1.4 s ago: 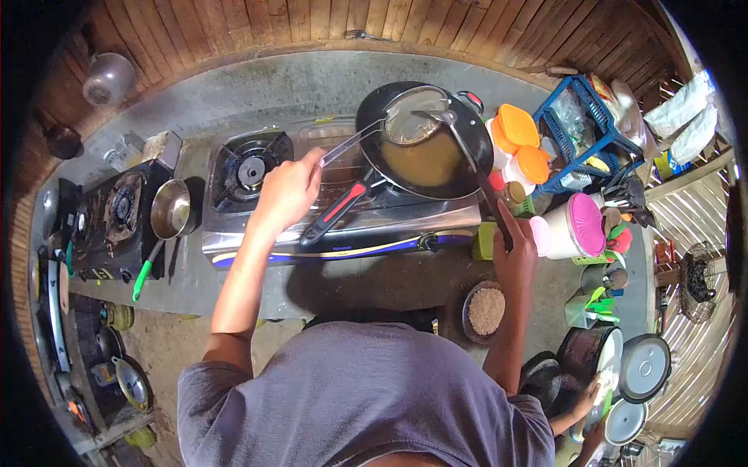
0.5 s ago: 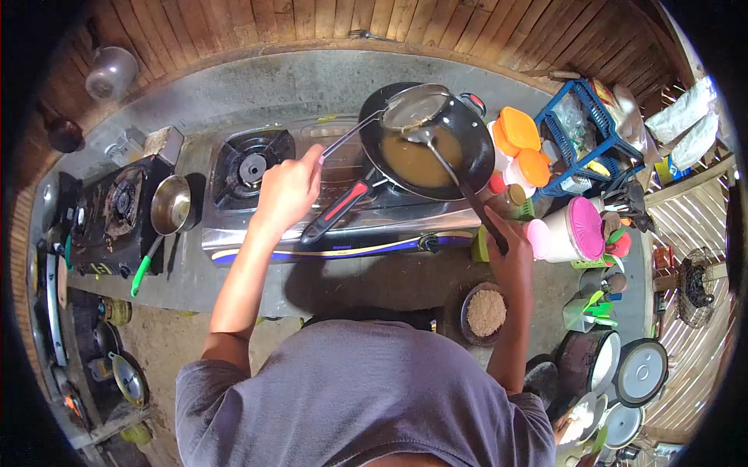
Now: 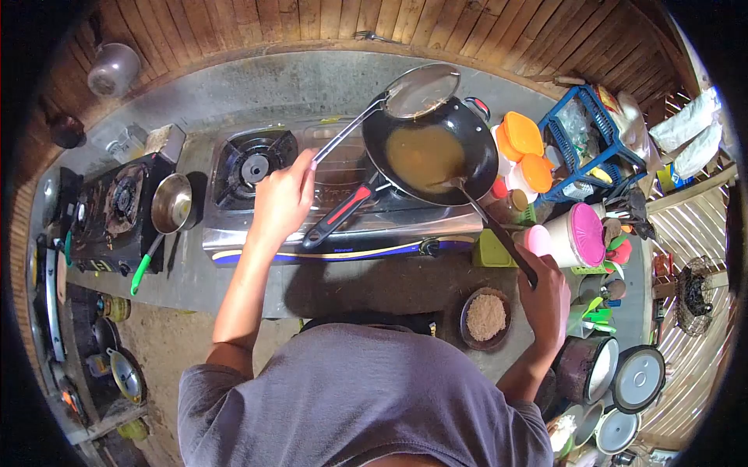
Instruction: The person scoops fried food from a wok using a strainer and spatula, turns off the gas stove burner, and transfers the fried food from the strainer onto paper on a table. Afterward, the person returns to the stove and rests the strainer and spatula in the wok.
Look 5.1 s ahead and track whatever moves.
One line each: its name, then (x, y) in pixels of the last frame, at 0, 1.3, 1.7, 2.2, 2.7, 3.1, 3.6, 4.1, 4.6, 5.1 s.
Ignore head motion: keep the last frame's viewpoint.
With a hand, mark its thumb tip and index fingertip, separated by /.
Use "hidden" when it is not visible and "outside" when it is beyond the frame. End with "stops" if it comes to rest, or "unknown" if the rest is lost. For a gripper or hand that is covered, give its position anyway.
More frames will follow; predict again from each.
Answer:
metal mesh strainer: (418, 92) (409, 91) (412, 95) (414, 102) (422, 117) (415, 115) (413, 114) (409, 103) (411, 97) (404, 97)
metal spatula with dark handle: (487, 221) (457, 175) (468, 207) (492, 226) (475, 193) (471, 173) (477, 208) (499, 234) (469, 193) (455, 157)
left hand: (312, 168)/(315, 156) (306, 181)/(306, 170) (307, 178)/(307, 170) (310, 180)/(310, 172) (317, 182)/(316, 173) (319, 180)/(318, 177) (316, 178)/(315, 173) (309, 174)/(308, 169) stops
right hand: (527, 274)/(525, 246) (481, 214)/(480, 189) (503, 256)/(500, 227) (528, 282)/(526, 252) (499, 234)/(500, 206) (487, 215)/(491, 189) (502, 253)/(502, 224) (533, 284)/(530, 255) (495, 234)/(494, 203) (476, 195)/(476, 171)

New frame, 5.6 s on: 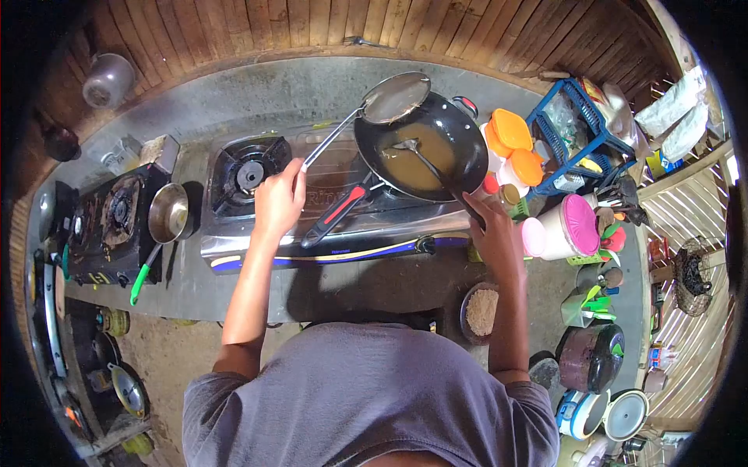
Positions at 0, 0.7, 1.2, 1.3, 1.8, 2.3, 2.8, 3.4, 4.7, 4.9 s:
metal spatula with dark handle: (446, 183) (491, 218) (464, 187) (461, 180) (451, 160) (461, 194) (490, 217) (481, 159) (447, 187) (449, 193)
left hand: (303, 171)/(302, 166) (300, 176)/(298, 168) (297, 173)/(296, 166) (296, 173)/(296, 166) (295, 173)/(295, 168) (298, 172)/(298, 167) (297, 175)/(298, 167) (295, 183)/(296, 175) (294, 190)/(295, 182) (296, 191)/(298, 181)
right hand: (477, 225)/(470, 194) (531, 266)/(525, 238) (496, 228)/(490, 202) (489, 217)/(485, 189) (474, 197)/(472, 172) (495, 239)/(490, 210) (528, 267)/(523, 238) (507, 196)/(506, 180) (488, 201)/(477, 198) (492, 213)/(480, 209)

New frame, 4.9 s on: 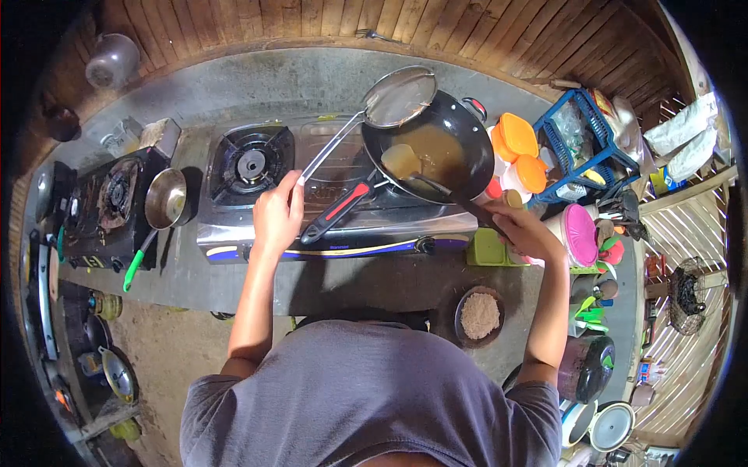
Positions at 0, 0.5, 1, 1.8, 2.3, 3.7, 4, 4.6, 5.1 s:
metal mesh strainer: (397, 98) (402, 96) (396, 95) (395, 99) (391, 94) (398, 92) (409, 89) (419, 103) (405, 99)
metal spatula with dark handle: (455, 196) (486, 176) (470, 159) (464, 201) (490, 202) (456, 186) (482, 215) (491, 220) (470, 169)
left hand: (299, 184)/(301, 175) (301, 181)/(303, 172) (297, 184)/(298, 173) (296, 185)/(298, 175) (292, 181)/(293, 173) (298, 184)/(300, 175) (309, 185)/(309, 176) (324, 201)/(321, 195) (305, 187)/(305, 179)
right hand: (497, 220)/(485, 214) (515, 222)/(518, 205) (492, 189)/(494, 184) (503, 229)/(498, 216) (537, 260)/(534, 229) (482, 237)/(478, 207) (514, 265)/(508, 237) (519, 264)/(515, 238) (486, 206)/(487, 180)

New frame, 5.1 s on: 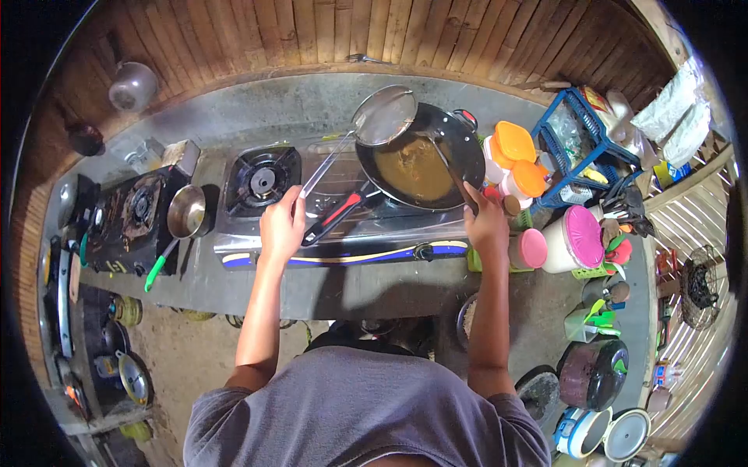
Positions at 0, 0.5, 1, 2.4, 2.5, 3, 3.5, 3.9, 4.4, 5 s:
metal mesh strainer: (383, 116) (389, 105) (394, 103) (394, 99) (397, 102) (390, 88) (414, 83) (389, 87) (383, 105) (381, 115)
metal spatula with dark handle: (452, 174) (432, 187) (456, 222) (442, 184) (443, 190) (469, 219) (457, 198) (457, 164) (458, 161) (445, 191)
left hand: (301, 196)/(302, 190) (301, 174)/(305, 170) (306, 170)/(309, 165) (311, 178)/(316, 167) (312, 179)/(316, 168) (322, 183)/(328, 169) (330, 174)/(339, 166) (311, 179)/(319, 170) (308, 188)/(313, 183) (306, 193)/(308, 188)
right hand: (470, 208)/(469, 183) (448, 233)/(446, 207) (481, 278)/(482, 247) (466, 222)/(461, 195) (470, 232)/(465, 206) (504, 267)/(499, 239) (482, 238)/(479, 211) (474, 201)/(474, 178) (488, 182)/(484, 174) (486, 199)/(477, 196)

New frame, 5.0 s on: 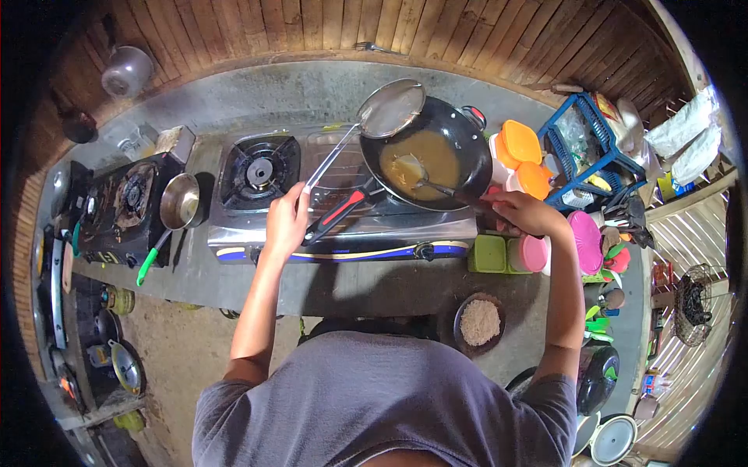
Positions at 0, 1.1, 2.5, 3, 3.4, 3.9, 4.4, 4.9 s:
metal mesh strainer: (390, 110) (388, 111) (372, 102) (397, 107) (397, 109) (387, 110) (392, 110) (401, 117)
metal spatula with dark handle: (453, 194) (483, 212) (452, 185) (477, 216) (494, 221) (475, 184) (473, 172) (485, 191)
left hand: (307, 190)/(309, 184) (305, 188)/(306, 183) (299, 193)/(301, 180) (317, 185)/(319, 173) (318, 184)/(321, 171) (309, 191)/(311, 177) (320, 169)/(321, 159) (333, 149)/(332, 147)
right hand: (496, 205)/(486, 200) (526, 260)/(520, 229) (486, 229)/(478, 201) (519, 268)/(509, 241) (534, 273)/(525, 245) (507, 230)/(503, 204) (497, 218)/(499, 192) (504, 235)/(508, 209)

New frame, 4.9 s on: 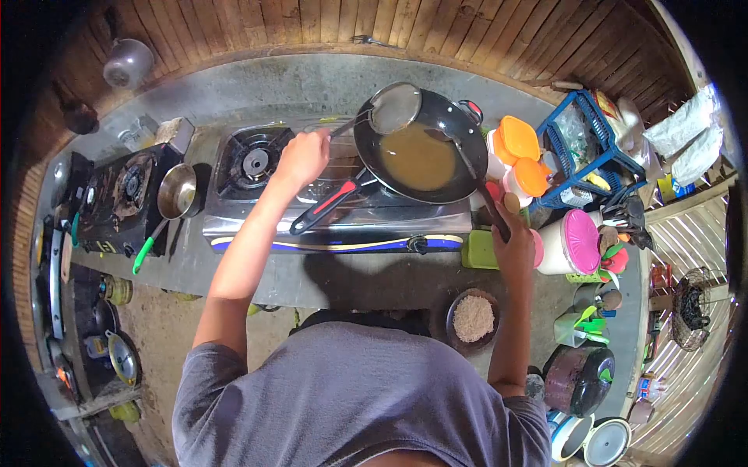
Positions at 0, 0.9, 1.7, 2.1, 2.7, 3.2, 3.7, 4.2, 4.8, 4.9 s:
metal mesh strainer: (394, 109) (427, 163) (393, 105) (394, 127) (435, 166) (396, 113) (402, 111) (427, 157) (421, 145) (413, 131)
metal spatula with dark handle: (478, 183) (501, 191) (500, 202) (503, 207) (507, 210) (506, 207) (504, 206) (509, 217) (503, 212) (503, 211)
left hand: (326, 140)/(325, 137) (345, 161)/(346, 175) (323, 125)/(318, 130) (316, 129)/(312, 133) (347, 154)/(344, 169) (326, 123)/(320, 128) (341, 113)/(337, 119) (351, 142)/(347, 152) (332, 141)/(330, 155) (332, 135)/(328, 149)
right hand: (497, 229)/(502, 202) (520, 247)/(526, 221) (517, 259)/(523, 233) (517, 262)/(524, 238) (519, 264)/(528, 241) (517, 261)/(525, 237) (517, 263)/(525, 239) (519, 270)/(528, 246) (515, 265)/(523, 241) (513, 265)/(522, 241)

